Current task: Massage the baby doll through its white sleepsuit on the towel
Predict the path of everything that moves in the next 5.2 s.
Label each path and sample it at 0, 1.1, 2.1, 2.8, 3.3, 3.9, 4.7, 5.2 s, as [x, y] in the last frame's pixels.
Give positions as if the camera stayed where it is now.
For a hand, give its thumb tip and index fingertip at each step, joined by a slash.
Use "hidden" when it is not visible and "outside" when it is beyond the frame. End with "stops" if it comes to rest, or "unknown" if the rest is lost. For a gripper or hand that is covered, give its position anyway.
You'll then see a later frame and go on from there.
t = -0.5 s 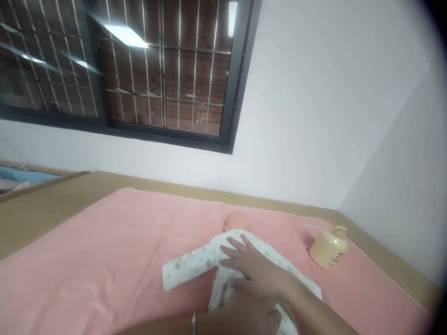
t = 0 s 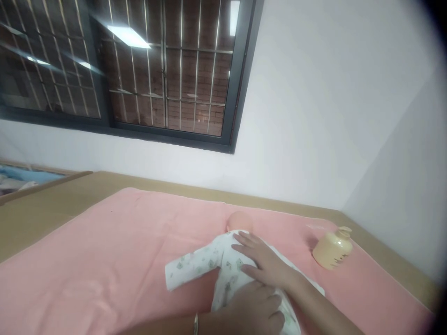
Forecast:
left hand: [279, 316]/[272, 320] [280, 327]/[274, 322] [243, 240]/[236, 239] [235, 231]/[229, 240] [240, 235]/[234, 241] [242, 242]/[234, 245] [243, 238]/[235, 241] [252, 250]/[243, 251]
right hand: [243, 269]/[232, 247] [257, 273]/[247, 250] [256, 246]/[255, 249] [252, 241]/[253, 249] [255, 238]/[255, 244] [253, 236]/[256, 243] [254, 237]/[254, 247] [255, 229]/[255, 240]

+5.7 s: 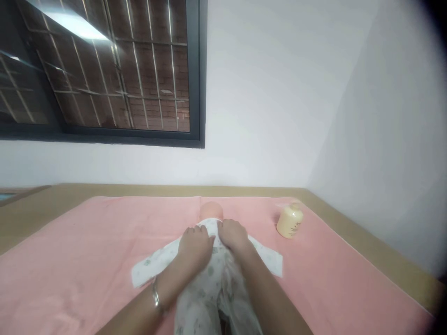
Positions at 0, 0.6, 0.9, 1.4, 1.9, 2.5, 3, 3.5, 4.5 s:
left hand: [212, 235]/[205, 235] [215, 227]/[207, 234] [213, 222]/[204, 232] [210, 221]/[205, 233] [209, 221]/[205, 233] [206, 220]/[204, 236] [208, 230]/[203, 232] [211, 225]/[205, 234] [209, 228]/[201, 237]

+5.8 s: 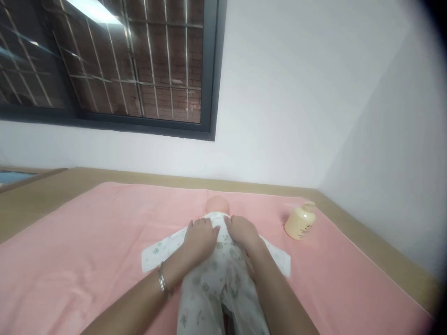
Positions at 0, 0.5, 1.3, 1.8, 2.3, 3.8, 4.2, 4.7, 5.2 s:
left hand: [217, 226]/[212, 229] [215, 215]/[209, 226] [214, 215]/[210, 226] [214, 215]/[210, 230] [217, 229]/[211, 227] [223, 230]/[213, 229] [211, 213]/[208, 227] [223, 234]/[213, 221] [221, 220]/[212, 224]
right hand: [226, 216]/[230, 225] [223, 214]/[228, 224] [224, 214]/[227, 222] [224, 214]/[228, 223] [225, 215]/[229, 224] [228, 212]/[230, 223] [217, 224]/[226, 226] [227, 211]/[229, 224] [223, 216]/[228, 223]

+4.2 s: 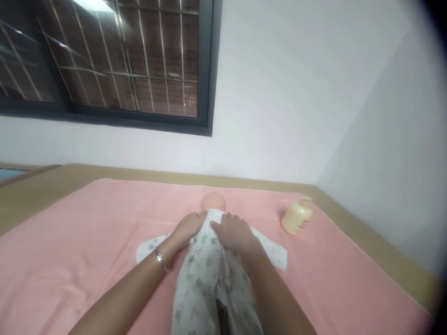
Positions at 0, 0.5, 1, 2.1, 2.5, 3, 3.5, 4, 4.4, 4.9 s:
left hand: [208, 209]/[205, 223] [220, 230]/[209, 218] [218, 216]/[209, 220] [207, 211]/[206, 223] [210, 217]/[211, 213] [218, 249]/[226, 238] [222, 265]/[224, 267] [222, 274]/[223, 279] [222, 274]/[222, 279] [221, 276]/[219, 281]
right hand: [214, 220]/[223, 222] [223, 208]/[226, 220] [220, 212]/[224, 219] [226, 210]/[226, 222] [226, 214]/[225, 220] [225, 239]/[217, 231] [213, 225]/[201, 206] [207, 234]/[194, 227] [207, 235]/[196, 225] [212, 238]/[199, 224]

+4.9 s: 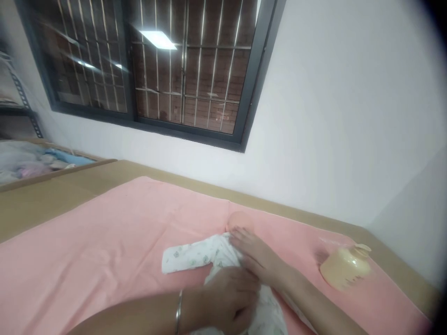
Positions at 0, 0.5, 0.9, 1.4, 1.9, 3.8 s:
baby doll in white patterned sleepsuit: [241, 277] [240, 277] [241, 277] [240, 276] [246, 276] [247, 287]
left hand: [249, 310]/[246, 316] [246, 309]/[243, 313] [246, 308]/[244, 315] [247, 309]/[245, 314] [255, 288]/[258, 299] unknown
right hand: [240, 260]/[228, 241] [242, 264]/[230, 242] [242, 262]/[230, 240] [237, 263]/[225, 245] [262, 278]/[247, 262] [243, 250]/[265, 206]

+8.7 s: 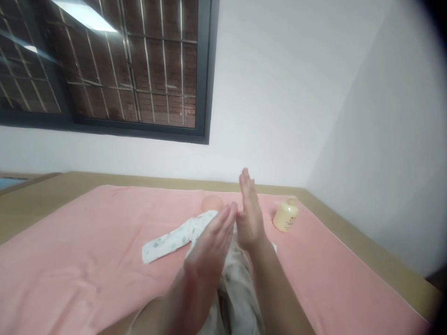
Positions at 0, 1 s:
left hand: [204, 251]/[226, 213] [218, 287]/[228, 264]
right hand: [241, 212]/[244, 176] [205, 240]/[197, 227]

